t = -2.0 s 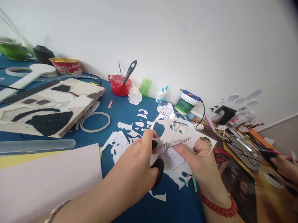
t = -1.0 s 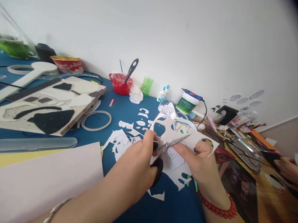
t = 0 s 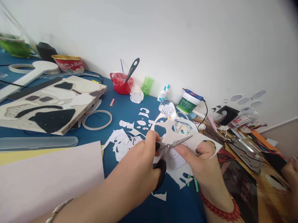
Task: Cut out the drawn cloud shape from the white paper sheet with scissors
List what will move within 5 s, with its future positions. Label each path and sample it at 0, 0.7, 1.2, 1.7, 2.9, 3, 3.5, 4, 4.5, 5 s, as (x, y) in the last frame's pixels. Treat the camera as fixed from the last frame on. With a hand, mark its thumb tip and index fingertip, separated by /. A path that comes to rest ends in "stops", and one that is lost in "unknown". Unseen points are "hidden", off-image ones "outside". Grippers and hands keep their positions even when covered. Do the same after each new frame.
left hand: (155, 165)/(159, 148) (155, 165)/(160, 149) (154, 167)/(159, 148) (156, 164)/(160, 145) (151, 163)/(156, 152) (152, 164)/(156, 152) (153, 163)/(157, 151) (150, 163)/(155, 154) (149, 164)/(155, 153) (159, 165)/(163, 149)
right hand: (175, 144)/(172, 136) (175, 143)/(173, 137) (178, 143)/(176, 137) (176, 142)/(173, 135) (176, 143)/(174, 135) (177, 143)/(174, 135) (176, 142)/(173, 133) (176, 143)/(172, 134) (177, 144)/(172, 143) (183, 146)/(179, 140)

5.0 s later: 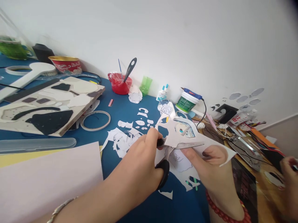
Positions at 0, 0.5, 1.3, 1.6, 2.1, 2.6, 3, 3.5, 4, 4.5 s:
black-handled scissors: (168, 151) (167, 150) (165, 152) (165, 153) (164, 153) (164, 154) (163, 154) stops
white paper sheet with cloud drawing: (183, 157) (182, 158) (181, 159) (180, 160) (180, 160) (180, 161) (179, 162) (178, 163) stops
left hand: (157, 165)/(162, 149) (155, 163)/(158, 149) (152, 163)/(157, 151) (153, 164)/(159, 149) (151, 162)/(155, 153) (152, 161)/(157, 152) (148, 162)/(154, 156) (147, 162)/(153, 156) (148, 161)/(157, 150) (144, 161)/(153, 155)
right hand: (181, 145)/(177, 139) (179, 144)/(175, 140) (179, 146)/(174, 142) (177, 146)/(173, 143) (177, 147)/(171, 144) (177, 147)/(172, 145) (176, 147)/(171, 144) (176, 148)/(170, 145) (179, 152)/(173, 150) (178, 150)/(171, 145)

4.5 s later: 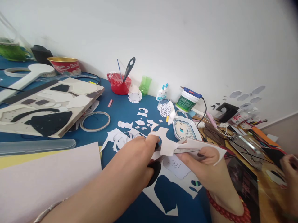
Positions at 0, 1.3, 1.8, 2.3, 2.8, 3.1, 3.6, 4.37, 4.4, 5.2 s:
black-handled scissors: (161, 155) (160, 154) (165, 151) (165, 153) (159, 147) (160, 151) (159, 152) (158, 154) stops
white paper sheet with cloud drawing: (177, 165) (177, 167) (186, 166) (189, 162) (180, 163) (182, 167) (182, 170) (182, 173) stops
left hand: (144, 161)/(153, 155) (143, 160)/(152, 158) (157, 162)/(160, 159) (160, 168)/(160, 163) (149, 157)/(156, 148) (151, 161)/(158, 156) (145, 162)/(149, 165) (143, 163)/(162, 134) (143, 162)/(162, 135) (143, 161)/(155, 150)
right hand: (178, 150)/(170, 145) (175, 153)/(172, 153) (193, 160)/(191, 143) (194, 148)/(183, 143) (183, 146)/(177, 138) (185, 149)/(178, 140) (186, 149)/(179, 139) (184, 152)/(176, 142) (184, 152)/(175, 142) (184, 153)/(177, 148)

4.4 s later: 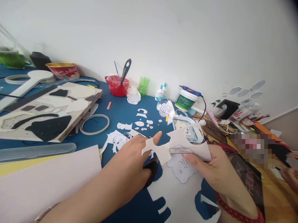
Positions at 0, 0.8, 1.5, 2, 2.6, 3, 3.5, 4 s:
black-handled scissors: (157, 155) (157, 155) (156, 156) (156, 156) (156, 158) (156, 159) (156, 157) (152, 140)
white paper sheet with cloud drawing: (182, 173) (182, 174) (182, 176) (182, 177) (182, 180) (182, 180) (181, 178) (191, 131)
left hand: (143, 163)/(161, 135) (142, 162)/(155, 151) (146, 163)/(161, 150) (142, 162)/(159, 150) (139, 164)/(161, 139) (136, 164)/(161, 141) (136, 163)/(161, 142) (158, 159)/(158, 152)
right hand: (183, 152)/(174, 142) (183, 152)/(176, 148) (181, 155)/(173, 147) (182, 155)/(173, 150) (182, 159)/(178, 165) (181, 158)/(181, 168) (181, 159)/(176, 160) unknown

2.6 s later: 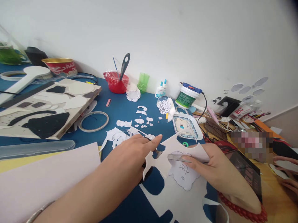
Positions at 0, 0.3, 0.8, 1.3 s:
black-handled scissors: (156, 155) (156, 156) (156, 155) (151, 137)
white paper sheet with cloud drawing: (182, 177) (181, 177) (181, 175) (192, 128)
left hand: (138, 161)/(161, 136) (136, 161)/(161, 138) (135, 160)/(161, 139) (158, 156)/(157, 150)

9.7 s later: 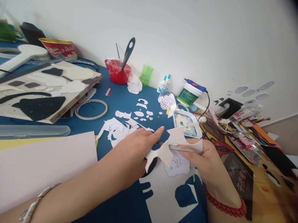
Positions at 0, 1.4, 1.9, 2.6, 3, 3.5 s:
black-handled scissors: (158, 147) (158, 147) (158, 147) (159, 141) (159, 137) (159, 140)
white paper sheet with cloud drawing: (173, 172) (172, 173) (172, 173) (173, 169) (175, 163) (179, 154)
left hand: (142, 156)/(163, 129) (141, 156)/(163, 128) (140, 157)/(163, 130) (139, 144)/(160, 119) (140, 141)/(155, 126) (139, 147)/(157, 123)
right hand: (175, 148)/(172, 146) (173, 147)/(171, 147) (174, 147)/(172, 149) (177, 144)/(173, 150) (183, 144)/(180, 146) (191, 139)/(186, 141)

